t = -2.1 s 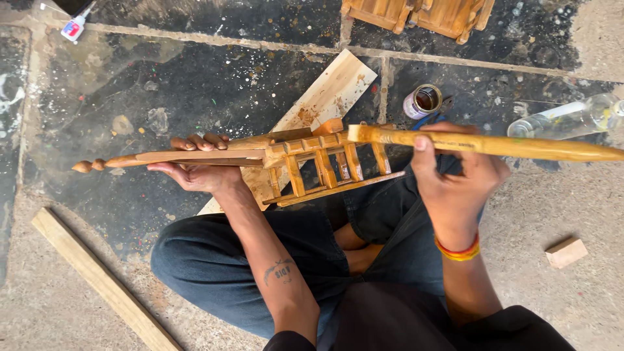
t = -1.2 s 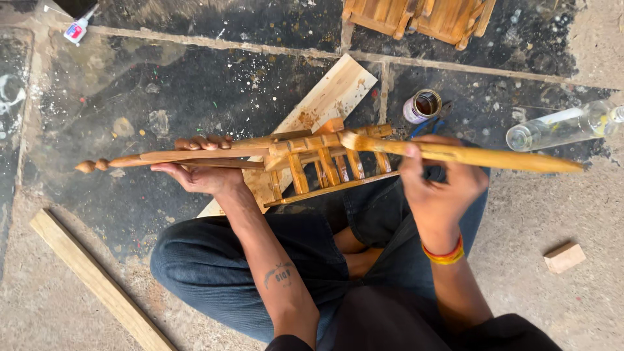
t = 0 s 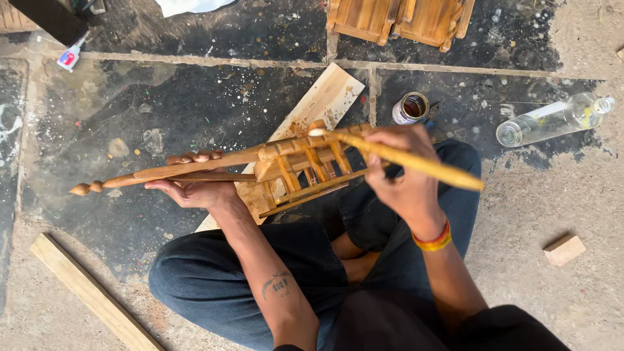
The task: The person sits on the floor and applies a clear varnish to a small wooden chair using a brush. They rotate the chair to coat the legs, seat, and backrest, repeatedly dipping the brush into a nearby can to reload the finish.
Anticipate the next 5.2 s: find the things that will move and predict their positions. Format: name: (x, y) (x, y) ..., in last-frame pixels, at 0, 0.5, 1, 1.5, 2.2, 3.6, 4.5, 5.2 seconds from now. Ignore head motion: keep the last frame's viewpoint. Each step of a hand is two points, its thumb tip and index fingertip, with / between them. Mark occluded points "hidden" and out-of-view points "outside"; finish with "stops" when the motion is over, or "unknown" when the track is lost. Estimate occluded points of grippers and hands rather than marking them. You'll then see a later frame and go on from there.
small wooden chair with slatted sides and long pole: (285, 166) (278, 165) (273, 164) (272, 166) (290, 168) (294, 168) (282, 166) (280, 166)
long yellow-handled paintbrush: (400, 157) (432, 132) (478, 104) (477, 104) (422, 131) (400, 150) (323, 245) (350, 236)
left hand: (146, 193)/(178, 165) (139, 196)/(171, 165) (137, 199)/(170, 168) (134, 203)/(168, 170) (148, 194)/(189, 165) (153, 191)/(196, 162) (165, 187)/(207, 157) (164, 191)/(208, 160)
right hand: (376, 153)/(377, 138) (404, 129)/(409, 118) (449, 100)/(451, 99) (461, 103)/(464, 104) (425, 131)/(411, 124) (362, 153)/(357, 147) (304, 219)/(308, 200) (326, 206)/(332, 197)

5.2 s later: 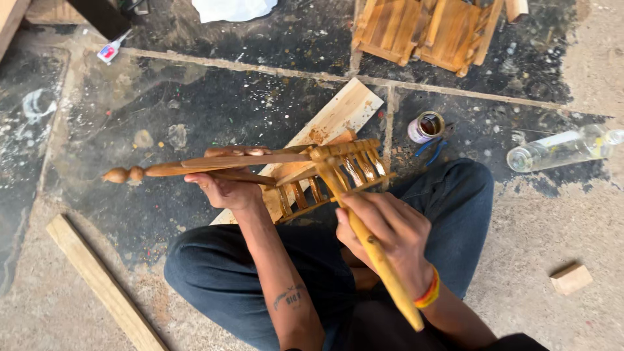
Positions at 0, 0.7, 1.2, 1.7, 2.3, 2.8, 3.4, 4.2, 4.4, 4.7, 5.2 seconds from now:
small wooden chair with slatted sides and long pole: (297, 170) (291, 168) (288, 166) (284, 174) (301, 175) (300, 175) (300, 176) (293, 166) (291, 169) (295, 171) (303, 179)
long yellow-handled paintbrush: (367, 239) (462, 168) (420, 166) (468, 169) (446, 185) (433, 187) (436, 178) (465, 127) (476, 125) (504, 130) (486, 149)
left hand: (184, 182)/(229, 157) (159, 188)/(198, 160) (150, 186)/(186, 161) (152, 205)/(166, 178) (161, 204)/(204, 173) (160, 203)/(205, 174) (159, 205)/(203, 175) (148, 207)/(191, 173) (149, 208)/(189, 172) (147, 210)/(191, 172) (157, 210)/(202, 178)
right hand: (345, 208)/(352, 200) (442, 154)/(427, 154) (411, 164)/(397, 147) (438, 161)/(431, 154) (390, 171)/(393, 163) (383, 175)/(385, 170) (391, 168)/(391, 164) (449, 122)/(454, 125) (456, 120)/(457, 129) (484, 122)/(482, 132) (460, 150)/(460, 141)

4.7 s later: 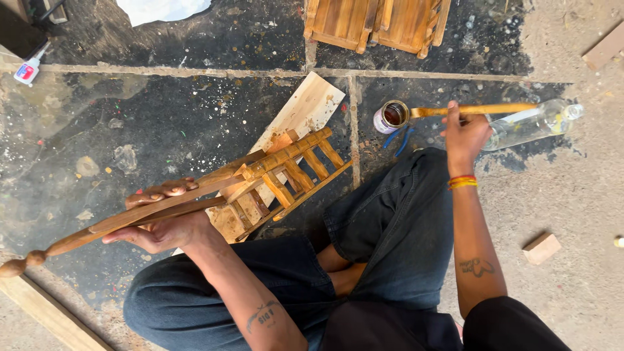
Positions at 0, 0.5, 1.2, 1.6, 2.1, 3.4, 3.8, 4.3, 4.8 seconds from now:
small wooden chair with slatted sides and long pole: (263, 179) (272, 188) (275, 187) (274, 187) (275, 189) (275, 208) (278, 205) (281, 196) (272, 182)
long yellow-handled paintbrush: (470, 109) (450, 139) (420, 206) (404, 197) (423, 188) (308, 109) (332, 88) (421, 121) (411, 192)
left hand: (105, 247)/(148, 199) (117, 245)/(162, 204) (117, 247)/(164, 204) (116, 247)/(160, 206) (117, 248)/(164, 206) (144, 271)/(213, 222) (158, 270)/(225, 218) (152, 250)/(215, 207) (133, 246)/(175, 202)
right hand: (450, 103)/(449, 113) (425, 142)/(425, 133) (366, 190)/(371, 181) (362, 186)/(370, 178) (375, 178)/(379, 172) (293, 156)/(302, 153) (308, 124)/(316, 125) (382, 123)/(375, 122) (375, 189)/(376, 181)

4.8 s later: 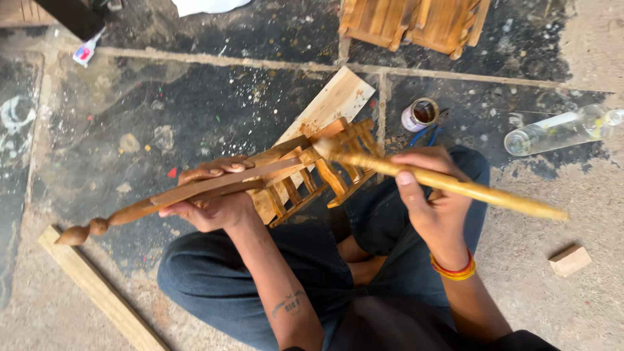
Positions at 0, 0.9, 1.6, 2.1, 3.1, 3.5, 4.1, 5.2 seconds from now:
small wooden chair with slatted sides and long pole: (297, 168) (290, 164) (286, 160) (278, 162) (291, 165) (294, 166) (300, 161) (314, 162)
long yellow-handled paintbrush: (441, 181) (433, 148) (446, 138) (437, 133) (442, 142) (452, 118) (495, 135) (342, 167)
left hand: (164, 216)/(206, 178) (155, 217)/(185, 174) (147, 215)/(179, 175) (140, 213)/(172, 177) (192, 222)/(210, 193) (201, 223)/(219, 197) (216, 232)/(223, 201) (236, 224)/(245, 192)
right hand: (403, 176)/(404, 169) (405, 146)/(403, 140) (412, 130)/(410, 128) (406, 125)/(409, 122) (421, 135)/(426, 127) (438, 122)/(445, 113) (475, 135)/(481, 126) (326, 159)/(325, 149)

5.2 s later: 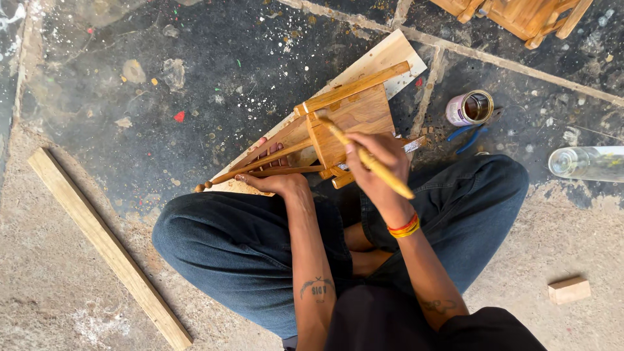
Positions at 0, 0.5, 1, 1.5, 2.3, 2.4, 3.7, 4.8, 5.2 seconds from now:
small wooden chair with slatted sides and long pole: (331, 133) (329, 134) (333, 125) (329, 125) (320, 132) (320, 132) (315, 132) (334, 138) (338, 139)
long yellow-handled paintbrush: (365, 156) (359, 151) (336, 159) (360, 163) (380, 137) (381, 138) (396, 128) (531, 137) (417, 150)
left hand: (238, 180)/(252, 147) (235, 181)/(249, 148) (233, 180)/(246, 150) (232, 181)/(246, 150) (227, 180)/(240, 149) (227, 179)/(241, 149) (218, 179)/(232, 148) (207, 174)/(232, 146) (215, 172)/(243, 145)
right hand: (350, 142)/(352, 132) (349, 141)/(350, 131) (328, 154)/(329, 142) (342, 147)/(344, 137) (369, 131)/(372, 120) (368, 130)/(370, 121) (382, 119)/(385, 109) (504, 102)/(503, 108) (390, 115)/(399, 122)

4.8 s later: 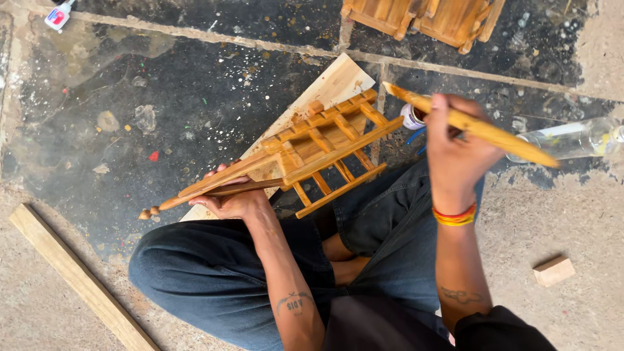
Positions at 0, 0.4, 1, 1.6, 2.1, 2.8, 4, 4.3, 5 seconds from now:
small wooden chair with slatted sides and long pole: (307, 156) (310, 156) (296, 135) (301, 137) (306, 137) (317, 144) (319, 145) (318, 149) (318, 142)
long yellow-handled paintbrush: (468, 124) (368, 149) (525, 97) (471, 101) (521, 117) (404, 108) (389, 111) (358, 126) (391, 97)
left hand: (189, 207)/(211, 177) (196, 205)/(220, 175) (200, 202)/(210, 169) (206, 198)/(224, 168) (206, 197)/(229, 157) (231, 210)/(245, 177) (232, 211)/(243, 178) (229, 213)/(240, 184) (231, 209)/(243, 178)
right hand: (438, 97)/(439, 103) (338, 122)/(347, 127) (501, 87)/(501, 85) (450, 93)/(453, 96) (508, 102)/(503, 111) (380, 98)/(384, 95) (369, 103)/(371, 102) (337, 125)/(335, 123) (371, 92)/(370, 90)

